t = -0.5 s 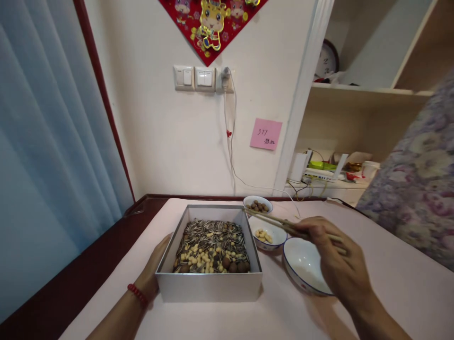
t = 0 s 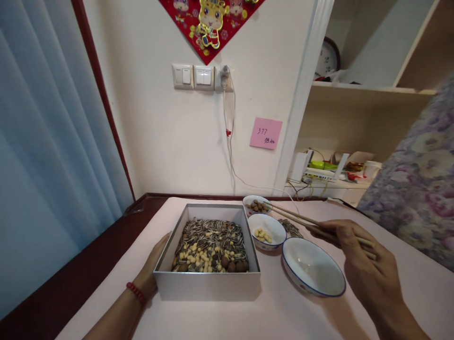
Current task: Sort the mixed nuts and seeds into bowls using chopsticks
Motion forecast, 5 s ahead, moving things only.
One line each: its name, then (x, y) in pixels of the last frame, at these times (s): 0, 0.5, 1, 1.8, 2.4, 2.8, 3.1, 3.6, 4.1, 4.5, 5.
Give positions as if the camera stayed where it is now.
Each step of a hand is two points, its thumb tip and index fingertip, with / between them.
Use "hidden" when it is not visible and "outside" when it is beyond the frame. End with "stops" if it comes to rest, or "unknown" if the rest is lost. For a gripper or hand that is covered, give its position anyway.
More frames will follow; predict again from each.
pair of wooden chopsticks: (314, 226) (239, 238) (238, 238) (324, 230) (236, 245) (239, 244) (291, 227) (327, 227) (241, 251) (226, 248) (262, 244)
right hand: (335, 225)/(320, 226) (248, 234)/(246, 245) (247, 234)/(245, 246) (345, 226)/(331, 228) (245, 238)/(243, 252) (249, 238)/(244, 248) (312, 225)/(299, 230) (347, 226)/(332, 227) (253, 249)/(244, 254) (236, 243)/(233, 256) (277, 242)/(265, 244)

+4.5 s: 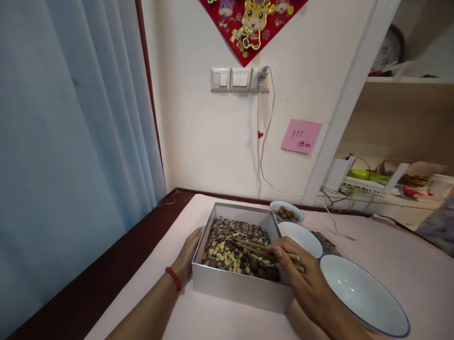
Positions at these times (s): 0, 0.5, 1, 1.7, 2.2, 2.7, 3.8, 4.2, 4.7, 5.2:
pair of wooden chopsticks: (264, 250) (307, 253) (406, 259) (271, 240) (250, 233) (263, 236) (317, 237) (255, 229) (253, 229) (378, 242)
right hand: (276, 248)/(271, 260) (327, 255)/(310, 254) (449, 263)/(417, 261) (285, 240)/(274, 242) (259, 228)/(253, 234) (276, 231)/(268, 237) (347, 239)/(328, 239) (265, 223)/(258, 228) (261, 221)/(256, 227) (423, 244)/(394, 242)

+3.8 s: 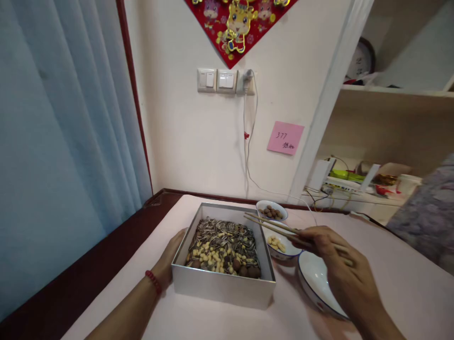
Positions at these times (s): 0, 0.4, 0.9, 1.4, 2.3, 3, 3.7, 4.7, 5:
pair of wooden chopsticks: (291, 234) (236, 229) (234, 229) (344, 237) (255, 238) (254, 238) (357, 247) (248, 237) (263, 242)
right hand: (316, 235)/(301, 236) (244, 223)/(239, 228) (242, 221)/(237, 227) (379, 237)/(358, 236) (266, 233)/(260, 240) (268, 232)/(261, 239) (381, 246)/(365, 247) (259, 234)/(257, 245) (276, 237)/(267, 242)

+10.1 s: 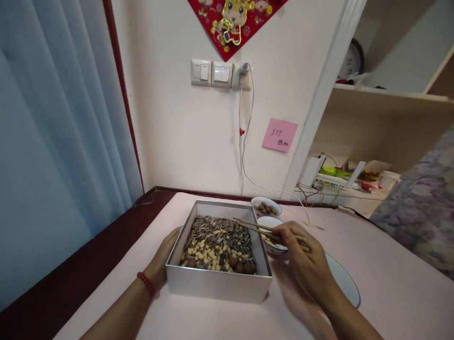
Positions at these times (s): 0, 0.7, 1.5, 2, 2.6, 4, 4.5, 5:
pair of wooden chopsticks: (270, 233) (247, 229) (346, 236) (266, 232) (253, 233) (249, 233) (244, 231) (250, 232)
right hand: (283, 229)/(273, 235) (255, 222)/(251, 230) (370, 233)/(355, 235) (277, 231)/(269, 237) (261, 227)/(259, 239) (257, 231)/(253, 239) (247, 229)/(245, 237) (256, 230)/(253, 239)

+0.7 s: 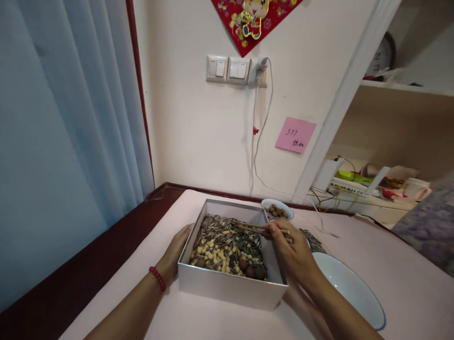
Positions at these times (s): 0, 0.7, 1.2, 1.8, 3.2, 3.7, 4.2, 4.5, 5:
pair of wooden chopsticks: (261, 231) (374, 248) (283, 237) (267, 236) (264, 236) (257, 233) (265, 235) (309, 244) (377, 254)
right hand: (270, 225)/(264, 233) (406, 248)/(384, 247) (295, 236)/(286, 242) (277, 231)/(274, 243) (274, 234)/(267, 243) (262, 232)/(259, 240) (272, 234)/(267, 242) (329, 249)/(315, 246) (409, 261)/(384, 256)

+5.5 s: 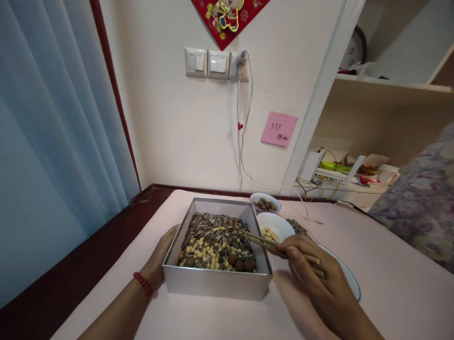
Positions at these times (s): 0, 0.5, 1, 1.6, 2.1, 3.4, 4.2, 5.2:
pair of wooden chopsticks: (277, 248) (254, 243) (248, 234) (343, 222) (290, 227) (318, 199) (239, 218) (233, 222)
right hand: (289, 250)/(280, 255) (262, 243)/(256, 252) (248, 226)/(251, 240) (352, 219)/(340, 222) (306, 226)/(295, 229) (335, 195)/(323, 196) (246, 210)/(240, 217) (241, 212)/(236, 217)

